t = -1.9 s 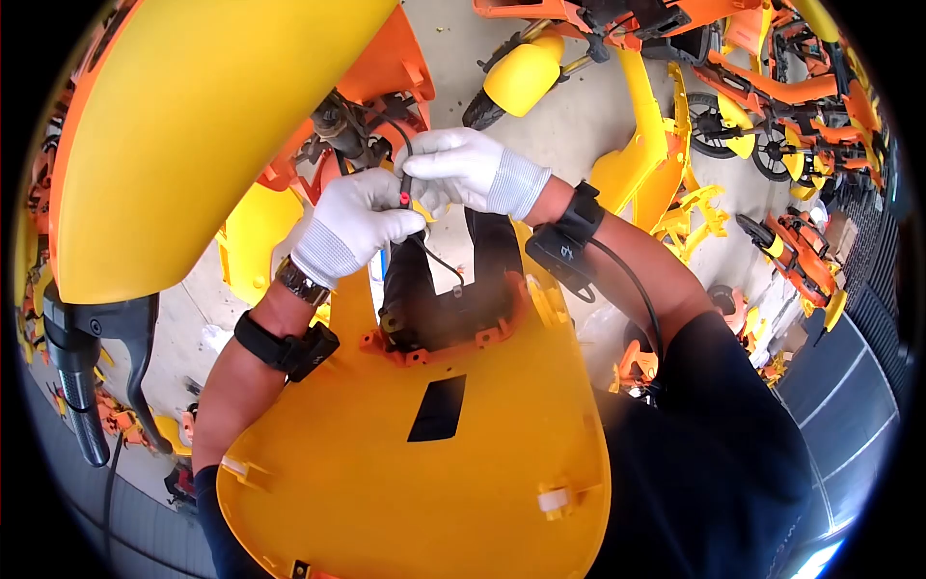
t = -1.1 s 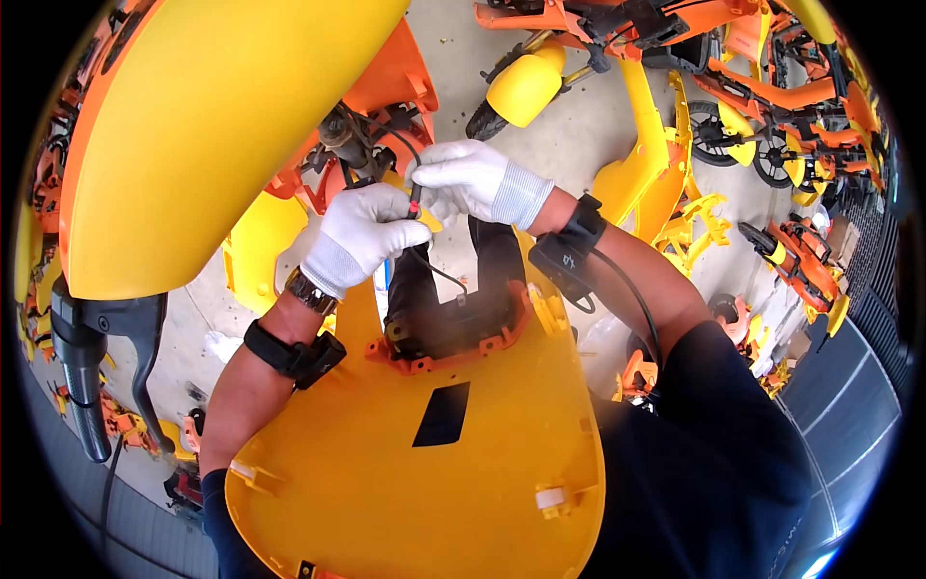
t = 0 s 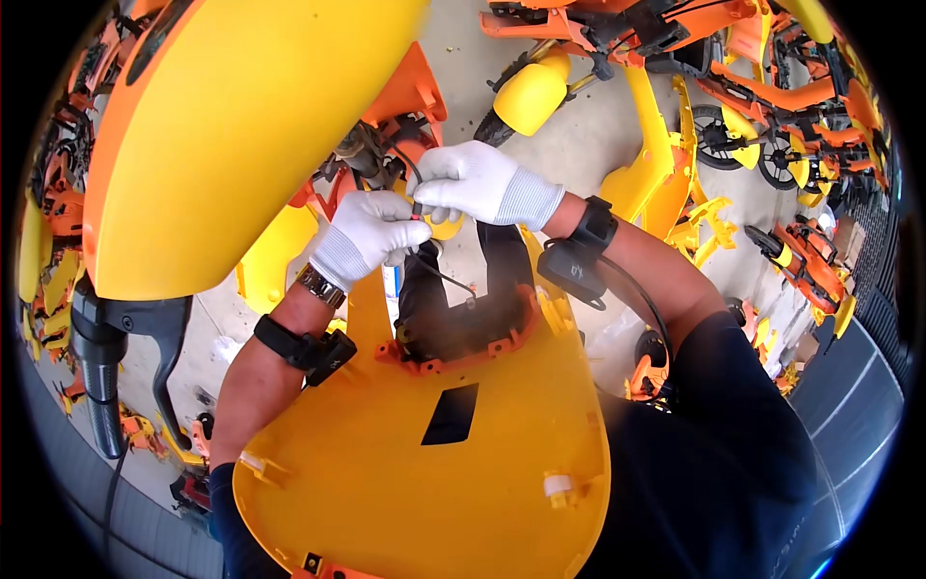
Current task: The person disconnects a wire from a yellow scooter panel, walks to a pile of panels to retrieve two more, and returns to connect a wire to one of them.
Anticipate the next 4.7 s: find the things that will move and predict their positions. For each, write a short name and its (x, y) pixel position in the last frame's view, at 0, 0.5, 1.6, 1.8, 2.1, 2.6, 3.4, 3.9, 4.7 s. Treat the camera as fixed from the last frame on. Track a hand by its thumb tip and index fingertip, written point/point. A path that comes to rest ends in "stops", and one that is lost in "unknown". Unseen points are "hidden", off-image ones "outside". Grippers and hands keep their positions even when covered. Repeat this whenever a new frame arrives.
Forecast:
yellow scooter front panel with orange trim: (431, 437) (500, 313) (435, 437) stops
right hand: (419, 199)/(418, 199) (413, 196)/(411, 203) (413, 186)/(421, 193) (416, 185)/(420, 193) (423, 182)/(419, 191) stops

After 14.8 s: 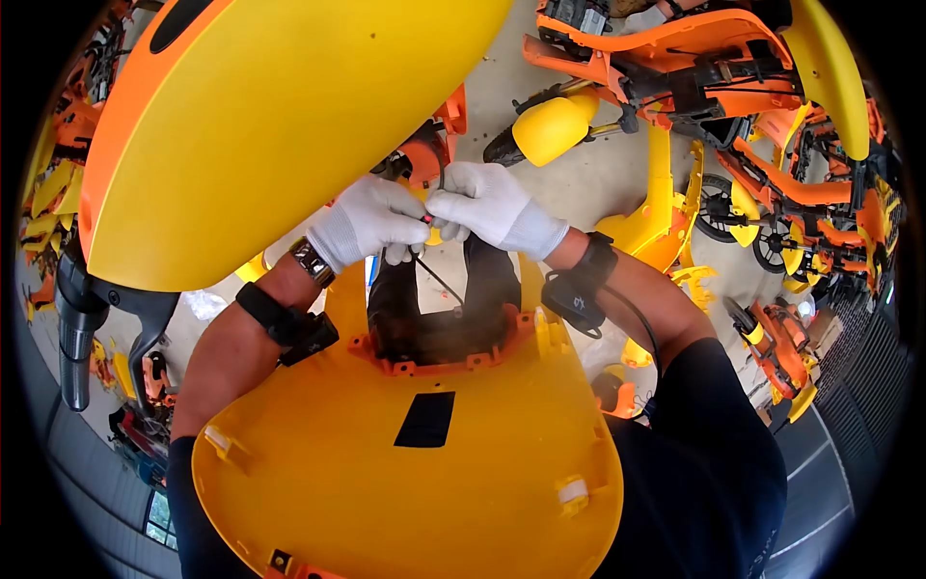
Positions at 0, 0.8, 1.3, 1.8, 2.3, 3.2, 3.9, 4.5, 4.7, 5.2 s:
black wire with red connector: (428, 220) (429, 212) (428, 215) (419, 219) (420, 213) (418, 212) (422, 200) (419, 195) (426, 194) (427, 187)
yellow scooter front panel with orange trim: (411, 441) (413, 442) (411, 442) (410, 441) (413, 438) (409, 438) (404, 435) (382, 425) (390, 429) (390, 425)
left hand: (421, 232)/(418, 238) (422, 228)/(414, 238) (422, 231)/(416, 238) (413, 235)/(408, 241) (414, 228)/(404, 238) (418, 227)/(414, 226) (409, 218)/(421, 222) (408, 204)/(416, 214) (407, 202)/(412, 213) (423, 195)/(429, 204)
right hand: (435, 203)/(441, 210) (443, 197)/(434, 201) (436, 202)/(442, 211) (432, 213)/(433, 216) (426, 208)/(432, 213) (456, 182)/(452, 167) (445, 197)/(433, 184) (451, 180)/(437, 173) stops

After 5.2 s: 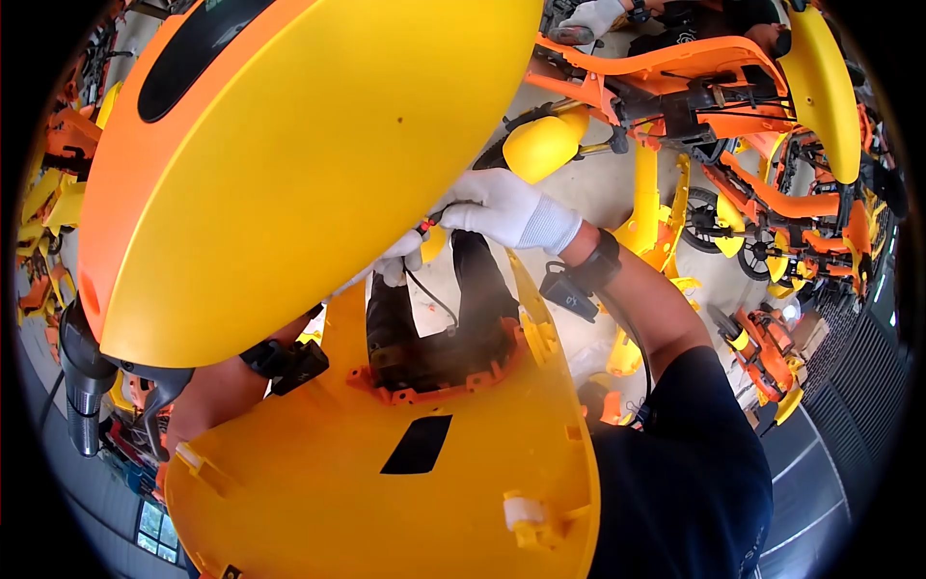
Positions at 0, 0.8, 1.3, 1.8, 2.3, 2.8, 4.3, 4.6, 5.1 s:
black wire with red connector: (424, 227) (429, 224) (425, 230) (420, 240) (420, 249) (426, 247) (432, 229) stops
yellow scooter front panel with orange trim: (396, 460) (399, 454) (400, 457) (403, 460) (405, 463) (411, 465) stops
left hand: (422, 239)/(427, 245) (425, 239)/(429, 250) (422, 243)/(421, 263) (418, 251)/(420, 264) (406, 256)/(407, 266) (409, 249)/(403, 264) (418, 246)/(418, 243) (418, 243)/(415, 245) (415, 244)/(411, 252)
right hand: (448, 217)/(436, 212) (448, 217)/(437, 206) (450, 222)/(442, 214) (450, 239)/(441, 231) (445, 246)/(440, 240) (442, 245)/(436, 237) (457, 219)/(436, 212) stops

